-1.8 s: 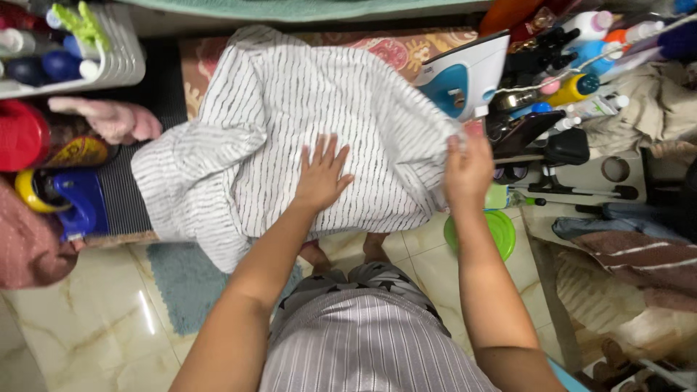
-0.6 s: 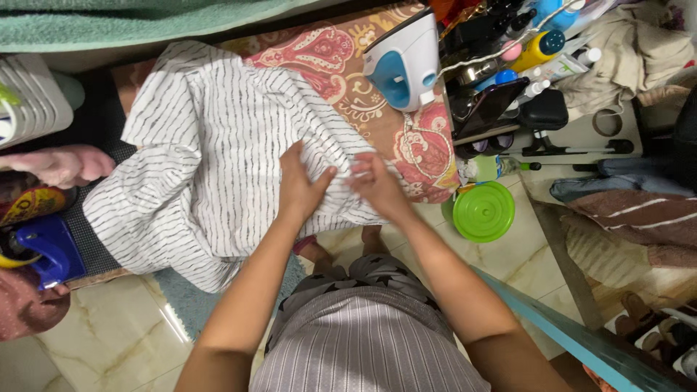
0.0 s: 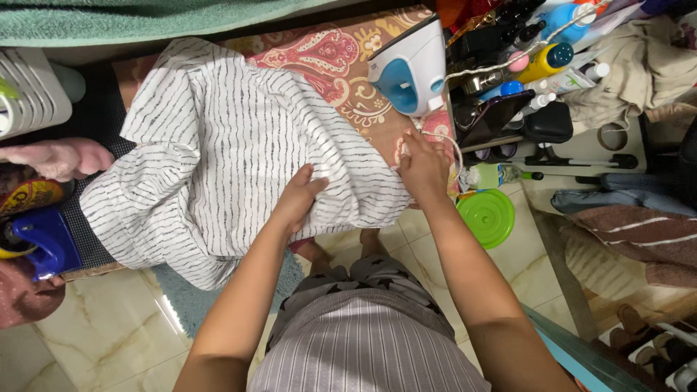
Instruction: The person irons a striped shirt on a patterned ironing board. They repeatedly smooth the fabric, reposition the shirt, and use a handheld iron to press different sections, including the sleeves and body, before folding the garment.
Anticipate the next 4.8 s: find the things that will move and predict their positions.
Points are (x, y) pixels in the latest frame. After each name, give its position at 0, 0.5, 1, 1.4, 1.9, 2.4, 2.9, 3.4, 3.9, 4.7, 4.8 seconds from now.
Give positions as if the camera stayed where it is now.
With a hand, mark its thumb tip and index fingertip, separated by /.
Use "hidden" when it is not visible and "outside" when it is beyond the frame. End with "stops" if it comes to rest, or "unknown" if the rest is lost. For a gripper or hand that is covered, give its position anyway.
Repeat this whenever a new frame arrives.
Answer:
white striped shirt: (240, 161) (246, 159) (258, 158) (256, 162) (266, 180) (249, 188) (258, 179) (256, 156) (258, 141) (294, 162) (286, 160)
white and blue iron: (411, 70) (432, 67) (517, 162) (506, 181) (545, 232) (601, 257) (614, 219) (591, 172) (482, 203) (422, 182) (419, 179)
left hand: (327, 181)/(321, 166) (362, 146)/(364, 137) (395, 165)/(381, 155) (390, 217)/(380, 195) (384, 215)/(379, 200) (427, 228)/(423, 225) (412, 149)/(412, 143) (437, 134)/(437, 123) (461, 91)/(476, 80) (368, 105)/(356, 72) (335, 112)/(324, 78)
right hand: (409, 155)/(405, 139) (428, 101)/(442, 88) (508, 197)/(527, 182) (497, 201)/(517, 187) (530, 216)/(555, 197) (566, 214)/(590, 200) (562, 195)/(582, 175) (551, 220)/(569, 210) (465, 240)/(481, 231) (412, 208)/(432, 200) (409, 206)/(427, 199)

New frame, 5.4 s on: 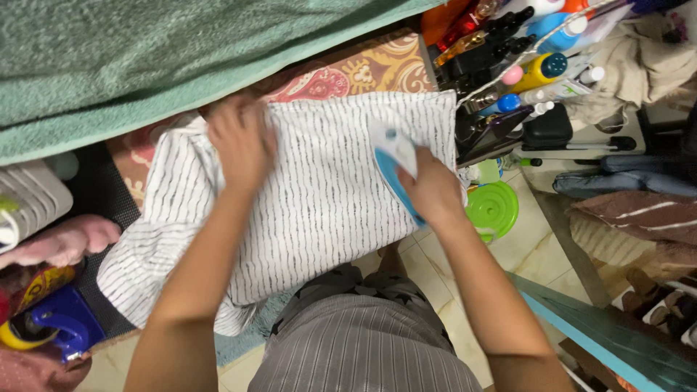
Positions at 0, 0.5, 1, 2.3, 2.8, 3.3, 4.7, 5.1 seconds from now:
white striped shirt: (285, 196) (281, 193) (248, 201) (258, 195) (258, 195) (258, 195) (272, 195) (270, 195)
white and blue iron: (397, 166) (366, 211) (302, 257) (249, 204) (317, 221) (349, 187) (335, 187) (350, 203)
left hand: (276, 136)/(261, 113) (241, 256)/(215, 247) (151, 276)/(134, 269) (309, 238)/(296, 208) (307, 198)/(290, 168) (325, 183)/(311, 152) (247, 129)/(247, 119) (274, 148)/(259, 126)
right hand: (399, 171)/(419, 155) (389, 215)/(392, 189) (338, 220)/(335, 194) (297, 169)/(300, 138) (365, 192)/(368, 164) (375, 168)/(395, 145) (356, 167)/(370, 145) (374, 182)/(387, 156)

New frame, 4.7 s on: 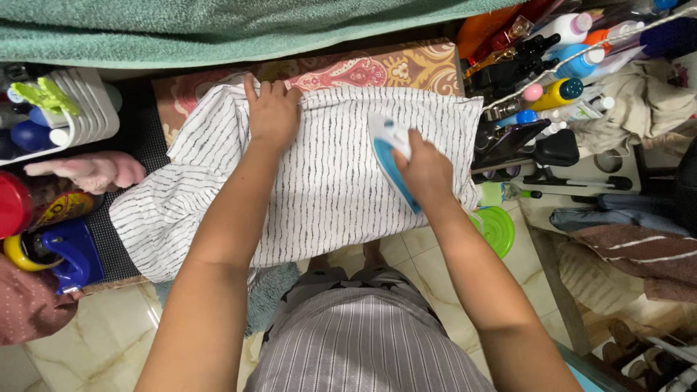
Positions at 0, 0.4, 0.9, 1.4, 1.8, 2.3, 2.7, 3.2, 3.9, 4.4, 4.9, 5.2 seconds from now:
white striped shirt: (300, 176) (299, 175) (300, 210) (301, 239) (319, 285) (320, 301) (293, 325) (290, 370) (302, 325) (293, 317) (261, 340) outside
white and blue iron: (394, 156) (407, 171) (447, 80) (375, 63) (397, 109) (397, 117) stops
left hand: (293, 106)/(294, 97) (316, 127)/(305, 104) (319, 189)/(324, 175) (296, 261)/(312, 247) (308, 323)/(321, 297) (271, 391)/(292, 364) outside/(275, 391) outside/(255, 390) (201, 367)/(197, 353) (180, 364)/(163, 372) outside outside
right hand: (395, 154)/(410, 136) (410, 170)/(424, 148) (452, 108)/(473, 93) (386, 85)/(398, 67) (396, 121)/(408, 102) (398, 256)/(404, 238) (350, 296)/(345, 273) outside/(269, 377) (376, 324)/(373, 308) (421, 250)/(427, 243) (438, 245)/(438, 237) (453, 270)/(452, 264)

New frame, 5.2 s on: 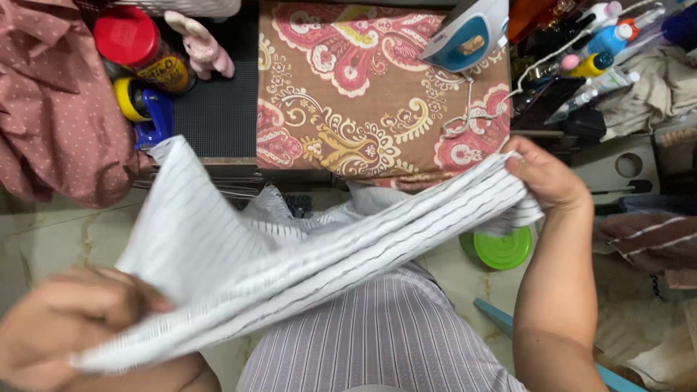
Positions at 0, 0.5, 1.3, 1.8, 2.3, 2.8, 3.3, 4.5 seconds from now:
white striped shirt: (310, 261) (344, 133) (331, 128) (327, 127) (331, 122) (322, 122) (317, 120) (312, 137)
white and blue iron: (466, 38) (466, 38) (466, 38) (466, 38) (466, 38) (506, 33) (502, 34) (500, 44)
left hand: (109, 318)/(149, 313) (252, 29)/(237, 30) (295, 63)/(293, 35) (414, 155)/(410, 124) (410, 138)/(406, 116) (426, 100)/(425, 79) (434, 91)/(434, 77) (422, 54)/(429, 41)
right hand: (507, 157)/(506, 157) (499, 68)/(505, 76) (490, 121)/(492, 117) (471, 141)/(476, 132) (483, 106)/(497, 90) (506, 72)/(516, 62) (504, 71)/(514, 63) (516, 100)/(522, 97)

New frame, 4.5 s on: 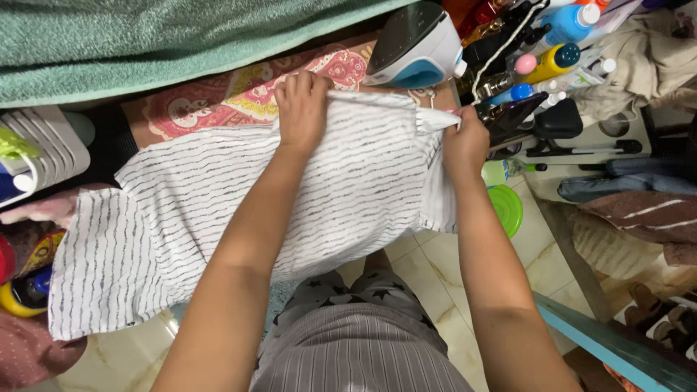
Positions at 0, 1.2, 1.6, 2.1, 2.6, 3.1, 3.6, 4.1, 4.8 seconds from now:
white striped shirt: (245, 201) (259, 207) (259, 207) (259, 207) (259, 207) (263, 207) (254, 210) (258, 206) (275, 202)
white and blue iron: (416, 49) (343, 127) (325, 124) (248, 183) (259, 178) (248, 208) (249, 244) (255, 226) (302, 153)
left hand: (325, 97)/(327, 82) (285, 194)/(273, 168) (339, 225)/(340, 193) (305, 256)/(303, 230) (280, 259)/(251, 237) (186, 277)/(186, 272) (157, 276)/(165, 276) (173, 283)/(159, 275) (174, 167)/(157, 168)
right hand: (452, 117)/(458, 112) (372, 118)/(371, 77) (353, 130)/(330, 89) (256, 194)/(234, 166) (265, 182)/(258, 150) (256, 210)/(246, 181) (263, 248)/(243, 225) (263, 226)/(249, 197) (309, 158)/(305, 125)

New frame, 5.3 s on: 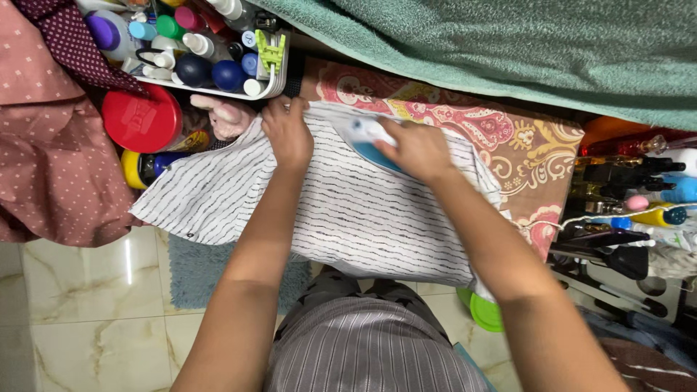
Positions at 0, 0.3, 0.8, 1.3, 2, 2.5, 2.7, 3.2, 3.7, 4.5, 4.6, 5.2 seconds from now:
white striped shirt: (327, 191) (331, 177) (331, 177) (331, 177) (331, 177) (331, 177) (331, 177) (331, 177) (331, 177) (333, 171) (330, 174) (336, 191)
white and blue iron: (368, 139) (348, 141) (363, 153) (444, 164) (465, 200) (480, 196) (493, 219) (485, 229) (461, 205) (461, 205) (477, 212) (479, 213)
left hand: (298, 120)/(305, 106) (328, 186)/(319, 158) (336, 203)/(312, 173) (368, 216)/(355, 183) (370, 215)/(356, 183) (378, 212)/(368, 178) (391, 212)/(379, 176) (393, 211)/(382, 175) (436, 217)/(443, 199) (475, 197)/(463, 202) (490, 203)/(474, 208) (492, 204)/(473, 208)
right hand: (377, 143)/(380, 118) (349, 141)/(359, 119) (366, 150)/(381, 127) (450, 159)/(474, 147) (472, 199)/(495, 186) (488, 195)/(509, 186) (496, 220)/(520, 213) (496, 228)/(521, 218) (461, 203)/(488, 197) (503, 274)/(520, 273) (511, 272)/(520, 270) (567, 285)/(578, 287)

